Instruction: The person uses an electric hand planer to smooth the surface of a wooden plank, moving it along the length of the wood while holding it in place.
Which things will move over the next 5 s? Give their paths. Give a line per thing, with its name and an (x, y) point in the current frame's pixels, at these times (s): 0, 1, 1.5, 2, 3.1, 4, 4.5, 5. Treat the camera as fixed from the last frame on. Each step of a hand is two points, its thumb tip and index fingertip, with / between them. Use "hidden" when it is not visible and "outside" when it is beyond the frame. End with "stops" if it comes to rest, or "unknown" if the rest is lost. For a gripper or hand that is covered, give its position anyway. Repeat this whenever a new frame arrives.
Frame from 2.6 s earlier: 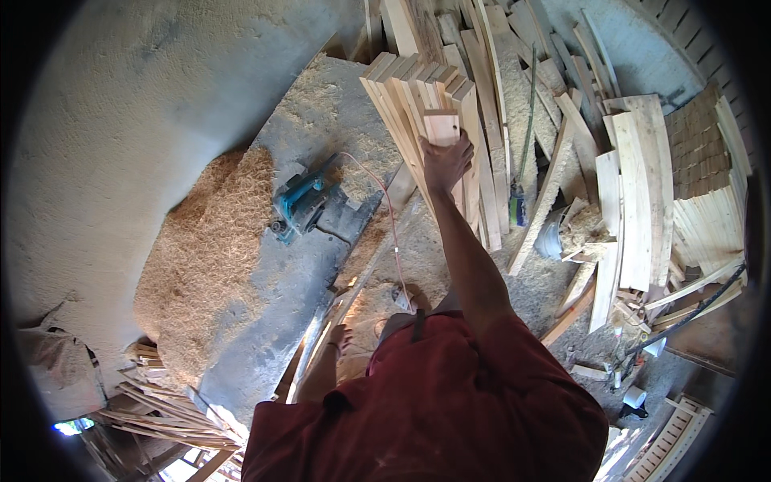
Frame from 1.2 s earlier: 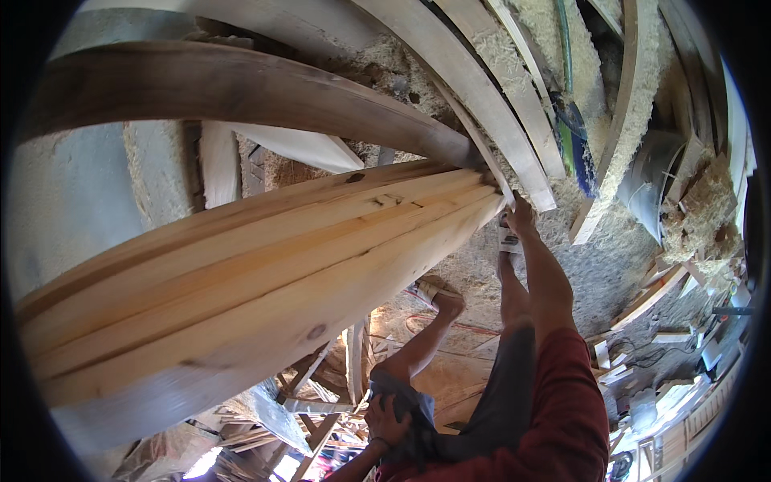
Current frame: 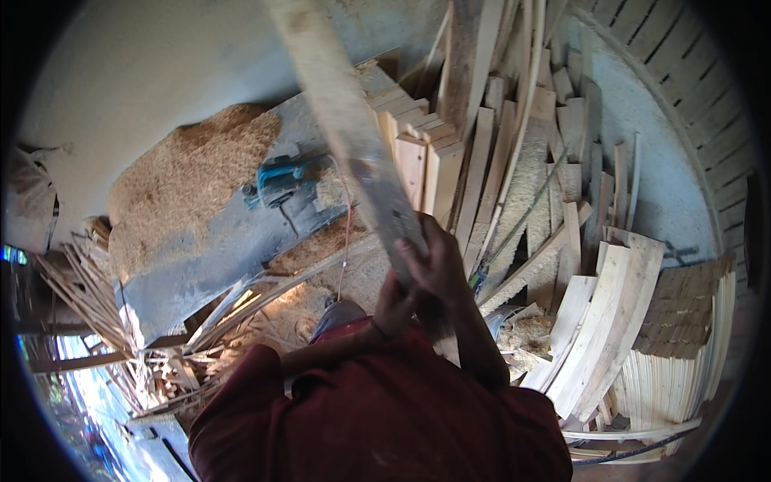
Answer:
long wooden plank: (359, 139) (273, 319) (226, 268) (231, 269) (221, 271) (237, 274) stops
teal electric hand planer: (284, 181) (284, 181) (284, 181) (284, 181) (278, 189) (306, 241) (302, 243) (291, 244)
left hand: (421, 289)/(412, 263) (230, 303)/(239, 303) (238, 330)/(242, 331) (271, 322)/(274, 322) (252, 252)/(229, 267) (230, 267)/(204, 271) unknown
right hand: (401, 246)/(413, 222) (343, 317)/(347, 286) (293, 263)/(284, 237) (286, 259)/(271, 236) (271, 188)/(277, 184) (310, 237)/(324, 237) (306, 242)/(317, 239) (293, 243)/(305, 238)

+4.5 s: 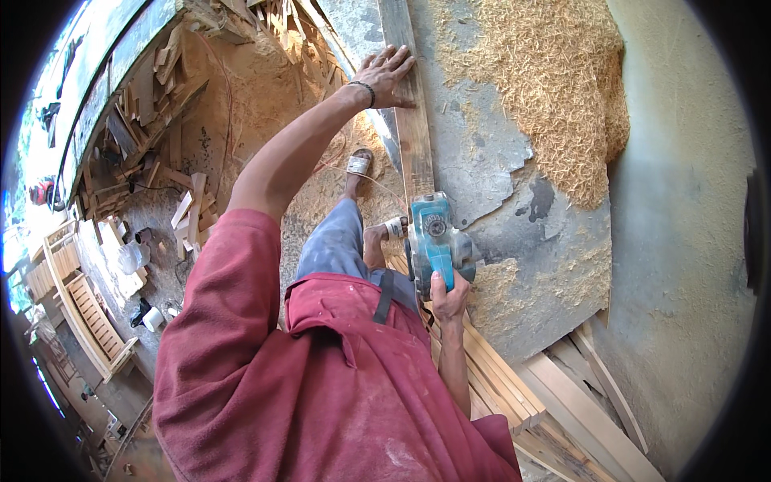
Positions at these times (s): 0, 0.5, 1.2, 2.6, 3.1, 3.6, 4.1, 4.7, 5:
long wooden plank: (404, 70) (402, 71) (403, 67) (420, 75) stops
teal electric hand planer: (436, 245) (438, 233) (432, 176) (408, 37) outside outside outside outside outside
orange power cord: (378, 184) (378, 184) (378, 184) (371, 156) (341, 16) outside outside outside outside
right hand: (435, 273)/(437, 278) (437, 260)/(442, 269) (430, 190)/(432, 201) (407, 18)/(407, 41) outside outside outside outside outside

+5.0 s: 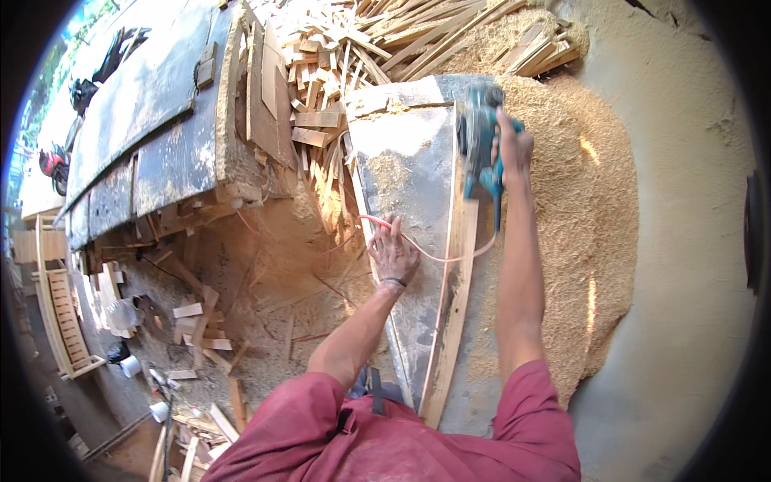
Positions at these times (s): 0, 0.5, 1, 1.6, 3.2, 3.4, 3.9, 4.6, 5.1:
teal electric hand planer: (484, 135) (488, 400) (425, 469) (414, 466) (435, 398) (441, 380) (454, 325) (465, 224) (467, 154)
orange power cord: (428, 255) (392, 402) (348, 418) (356, 427) (373, 379) (374, 371) (373, 345) (400, 338) (414, 313)
left hand: (411, 245)/(396, 217) (342, 343)/(338, 337) (314, 396)/(311, 391) (318, 402)/(313, 398) (314, 392)/(310, 389) (314, 388)/(311, 384) (298, 359)/(294, 357) (368, 228)/(364, 225) (376, 235)/(367, 230)
right hand: (498, 113)/(495, 134) (508, 406)/(495, 406) (427, 478)/(421, 481) (413, 475)/(413, 475) (439, 401)/(440, 397) (445, 379)/(445, 377) (458, 312)/(457, 320) (468, 196)/(464, 214) (473, 121)/(469, 141)

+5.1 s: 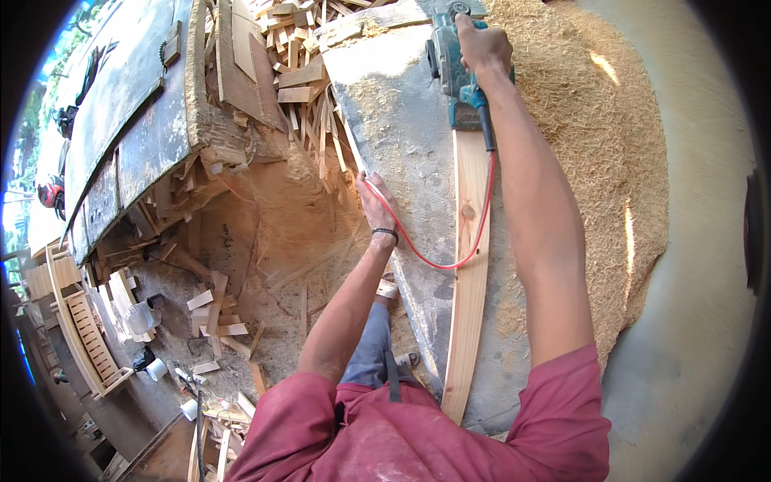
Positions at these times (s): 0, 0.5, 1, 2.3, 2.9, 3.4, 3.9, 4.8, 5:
long wooden plank: (472, 229) (472, 229) (472, 229) (472, 229) (463, 282) (441, 258) (457, 261) (457, 253) (453, 272)
teal electric hand planer: (463, 63) (456, 29) (460, 18) (478, 470) (471, 476) (468, 472) (464, 465) (458, 462) (454, 459)
orange power cord: (428, 261) (431, 225) (435, 211) (404, 469) stops
left hand: (373, 174)/(363, 172) (375, 177)/(365, 176) (386, 174)/(370, 176) (420, 373)/(412, 352) (458, 398)/(452, 363) (445, 392)/(428, 365) (441, 394)/(441, 382) (452, 349)/(423, 332) (454, 352)/(419, 330)
right hand: (462, 25)/(462, 49) outside outside/(463, 4) (504, 473)/(494, 469) (493, 476)/(484, 472) (490, 472)/(482, 469) (484, 467)/(476, 463) (467, 466)/(460, 468) (460, 466)/(453, 464)

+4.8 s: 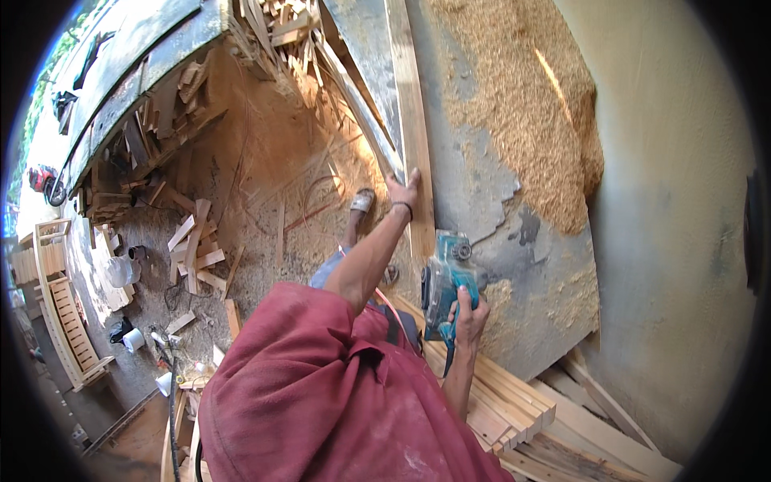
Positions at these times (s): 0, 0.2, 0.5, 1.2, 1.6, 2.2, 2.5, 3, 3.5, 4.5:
teal electric hand planer: (451, 286) (445, 285) (435, 281) (434, 261) (434, 245) (433, 218) (431, 196) (428, 151) (415, 74) outside
orange power cord: (388, 304) (388, 304) (388, 304) (388, 304) (388, 304) (388, 304) (411, 278) (392, 225) (374, 167) (373, 12)
left hand: (418, 172)/(390, 174) (420, 172)/(384, 154) (413, 160)/(415, 131) (403, 149)/(413, 128) (400, 146)/(412, 128) (379, 231)/(385, 214) (398, 312)/(414, 307) (357, 235)/(355, 231) (328, 164)/(327, 167) (342, 41)/(339, 51)
right hand: (463, 287)/(456, 302) (456, 291)/(447, 302) (438, 300)/(434, 312) (437, 281)/(435, 292) (438, 263)/(437, 276) (436, 231)/(435, 248) (435, 206)/(433, 218) (430, 147)/(428, 161) (416, 57)/(416, 77) outside

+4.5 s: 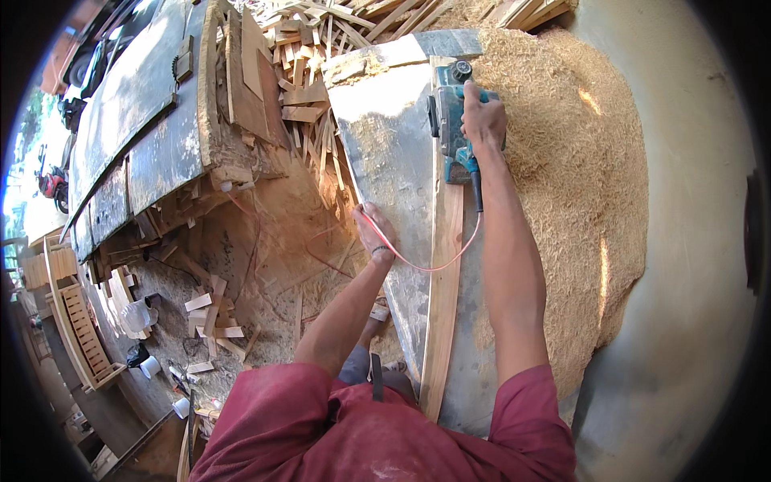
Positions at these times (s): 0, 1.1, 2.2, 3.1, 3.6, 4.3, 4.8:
long wooden plank: (447, 253) (447, 253) (447, 253) (447, 253) (447, 253) (447, 253) (447, 233)
teal electric hand planer: (461, 120) (472, 116) (425, 445) (425, 428) (432, 407) (446, 404) (457, 458)
orange power cord: (416, 266) (417, 262) (374, 441) (377, 436) (374, 430) (386, 438) (386, 438)
left hand: (369, 203)/(365, 206) (375, 200)/(365, 202) (343, 384)/(339, 380) (337, 383)/(332, 379) (337, 377)/(334, 370) (394, 302)/(393, 285) (459, 319)/(442, 286)
right hand: (470, 86)/(468, 110) (485, 82)/(485, 101) (422, 456)/(421, 456) (420, 438)/(423, 436) (429, 415)/(431, 412) (464, 416)/(454, 412) (472, 465)/(462, 463)

